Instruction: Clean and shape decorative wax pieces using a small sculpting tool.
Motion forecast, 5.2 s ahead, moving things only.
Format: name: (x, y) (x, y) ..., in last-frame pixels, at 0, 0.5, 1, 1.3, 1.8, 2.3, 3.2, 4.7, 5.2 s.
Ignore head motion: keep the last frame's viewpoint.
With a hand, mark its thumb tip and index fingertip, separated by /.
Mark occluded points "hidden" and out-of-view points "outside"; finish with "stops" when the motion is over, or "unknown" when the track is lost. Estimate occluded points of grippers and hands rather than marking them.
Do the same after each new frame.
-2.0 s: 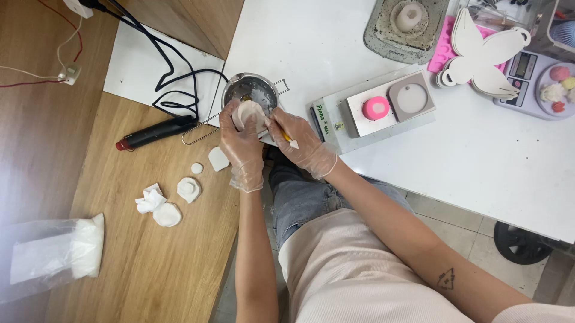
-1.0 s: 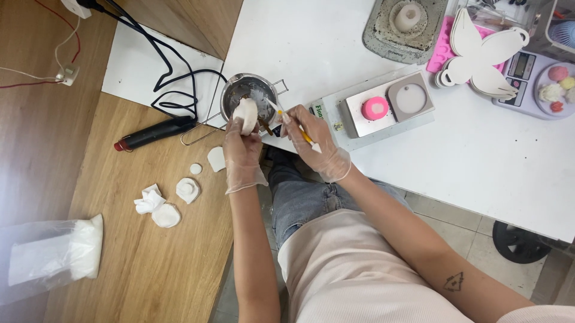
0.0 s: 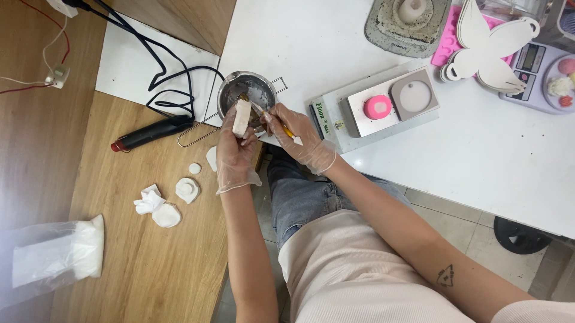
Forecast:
yellow sculpting tool with white tips: (280, 125) (272, 150) (271, 144) (273, 128) (276, 134) (276, 138) (273, 141) (273, 137) (283, 121)
left hand: (234, 114)/(242, 103) (233, 115)/(244, 112) (232, 109)/(239, 101) (232, 111)/(236, 105) (232, 109)/(234, 102) (230, 107)/(233, 102) (230, 105)/(235, 101) (233, 116)/(240, 104) (237, 106)/(242, 89)
right hand: (268, 118)/(271, 118) (261, 152)/(259, 141) (262, 141)/(262, 134) (264, 128)/(266, 124) (268, 132)/(267, 127) (268, 137)/(267, 130) (267, 138)/(267, 131) (263, 133)/(261, 129) (275, 117)/(273, 120)

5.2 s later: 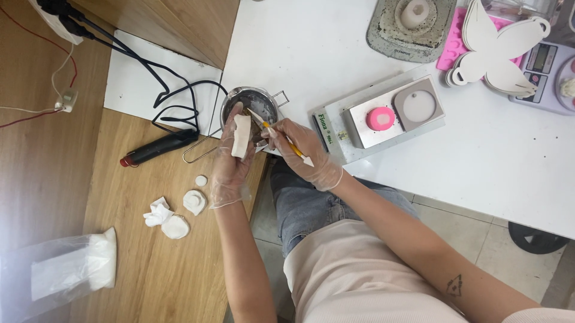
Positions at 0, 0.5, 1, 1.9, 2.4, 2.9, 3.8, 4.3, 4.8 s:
yellow sculpting tool with white tips: (280, 137) (286, 140) (284, 146) (275, 146) (271, 154) (275, 141) (283, 136) (266, 157) (273, 142)
thick white wax disc: (241, 135) (242, 137) (240, 136) (237, 136) (237, 133) (237, 135) (238, 137) (232, 121) (242, 130)
left hand: (235, 124)/(240, 106) (229, 120)/(241, 114) (225, 120)/(237, 113) (225, 128)/(234, 122) (224, 126)/(233, 122) (225, 127)/(232, 121) (222, 122)/(231, 117) (229, 123)/(239, 121) (251, 133)/(253, 134)
right hand: (273, 134)/(271, 137) (278, 136)/(278, 139) (275, 141)/(275, 142) (266, 143)/(266, 141) (266, 151)/(263, 146) (268, 137)/(269, 140) (272, 133)/(271, 134) (255, 157)/(256, 153) (265, 143)/(265, 137)

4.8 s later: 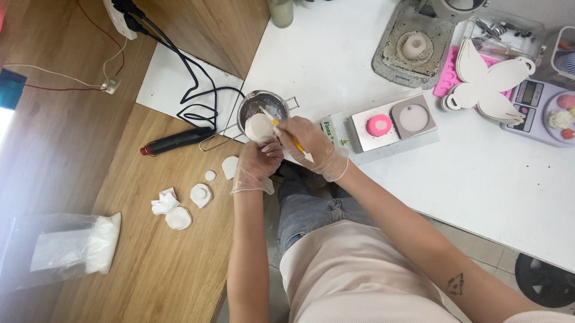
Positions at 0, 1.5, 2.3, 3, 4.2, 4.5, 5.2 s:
yellow sculpting tool with white tips: (287, 135) (286, 134) (304, 117) (304, 123) (288, 137) (300, 142) (335, 144)
thick white wax disc: (260, 127) (255, 128) (207, 189) (203, 257) stops
flat white wax disc: (178, 218) (178, 218) (178, 218) (178, 218) (178, 218) (178, 218) (190, 218)
left hand: (266, 136)/(268, 137) (263, 135)/(265, 134) (203, 195)/(212, 191) (202, 197)/(181, 203) (222, 131)/(218, 138) (191, 165)/(178, 166) (205, 211)/(182, 223)
right hand: (280, 134)/(280, 129) (276, 132)/(277, 129) (303, 105)/(294, 116) (304, 111)/(300, 121) (278, 137)/(281, 136) (289, 143)/(288, 138) (323, 144)/(324, 140)

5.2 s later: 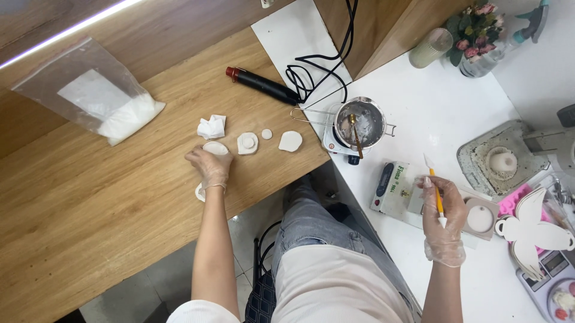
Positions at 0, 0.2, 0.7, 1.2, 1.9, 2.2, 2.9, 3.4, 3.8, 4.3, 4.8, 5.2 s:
yellow sculpting tool with white tips: (437, 191) (438, 199) (414, 195) (404, 170) (398, 164) (393, 165) (392, 168) (399, 164) (400, 165) (400, 166) stops
flat white wax disc: (216, 150) (219, 156) (319, 137) (367, 131) (362, 133) (363, 129) (362, 129) (362, 132) (365, 133) (368, 134) (362, 133) (368, 125)
left hand: (230, 154)/(201, 148) (234, 158)/(204, 155) (322, 150)/(315, 120) (357, 139)/(359, 130) (352, 138)/(354, 136) (350, 134)/(354, 132) (347, 133)/(350, 133) (348, 136)/(351, 133) (349, 134)/(354, 132) (349, 137)/(354, 135) (344, 136)/(349, 134) (354, 128)/(358, 125)
right hand: (427, 184)/(425, 181) (430, 191)/(429, 188) (406, 185)/(397, 182) (398, 165)/(398, 157) (394, 156)/(390, 153) (391, 159)/(389, 153) (387, 164)/(386, 155) (397, 159)/(395, 149) (399, 160)/(391, 155) (397, 161)/(394, 154) (397, 164)/(396, 156) (400, 164)/(395, 160)

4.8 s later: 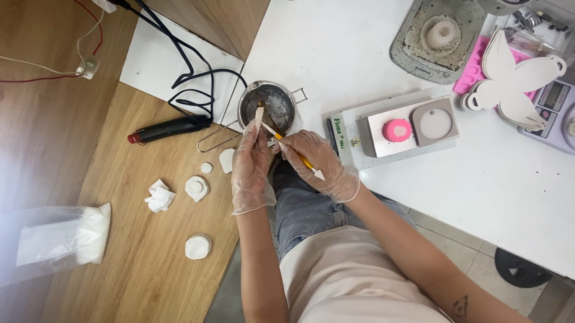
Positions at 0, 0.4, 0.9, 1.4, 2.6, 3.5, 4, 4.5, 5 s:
yellow sculpting tool with white tips: (292, 150) (298, 146) (298, 148) (293, 152) (312, 138) (347, 95) (332, 99) (337, 95) (350, 126)
flat white wax disc: (258, 121) (254, 113) (256, 116) (250, 126) (251, 113) (304, 127) (305, 131) (303, 134) (283, 141)
left hand: (249, 131)/(255, 123) (249, 121)/(254, 111) (250, 130)/(256, 122) (259, 132)/(249, 111) (226, 120)/(243, 106) (297, 153)/(294, 137) (308, 158)/(283, 100) (321, 161)/(300, 109) (299, 162)/(287, 116)
right hand: (285, 149)/(278, 143) (293, 142)/(286, 141) (289, 144)/(284, 140) (283, 148)/(279, 145) (295, 121)/(282, 110) (311, 86)/(311, 82) (308, 91)/(298, 90) (309, 99)/(318, 72) (333, 103)/(304, 101)

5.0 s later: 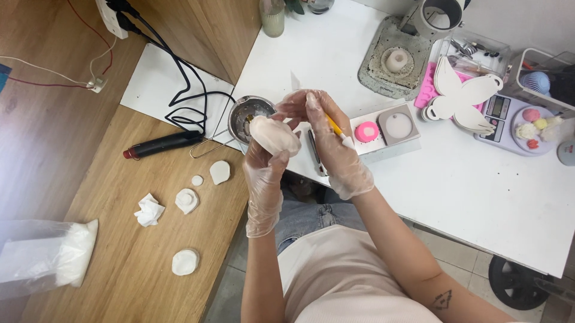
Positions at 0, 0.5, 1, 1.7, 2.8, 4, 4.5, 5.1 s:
yellow sculpting tool with white tips: (325, 117) (317, 132) (299, 148) (297, 156) (290, 172) (277, 184) (280, 181) (275, 160)
flat white wax disc: (274, 135) (261, 135) (246, 140) (253, 141) (256, 143) (240, 136) (238, 137) (244, 132)
left hand: (287, 149)/(277, 119) (270, 144)/(269, 121) (219, 139)/(239, 123) (233, 138)/(235, 123) (254, 139)/(239, 121) (213, 138)/(221, 117) (210, 139)/(218, 117) (224, 122)/(234, 112)
right hand: (310, 98)/(289, 100) (303, 128)/(284, 118) (286, 139)/(274, 126) (287, 150)/(277, 146) (282, 174)/(270, 157) (277, 195)/(262, 172) (279, 191)/(266, 168) (267, 164)/(258, 141)

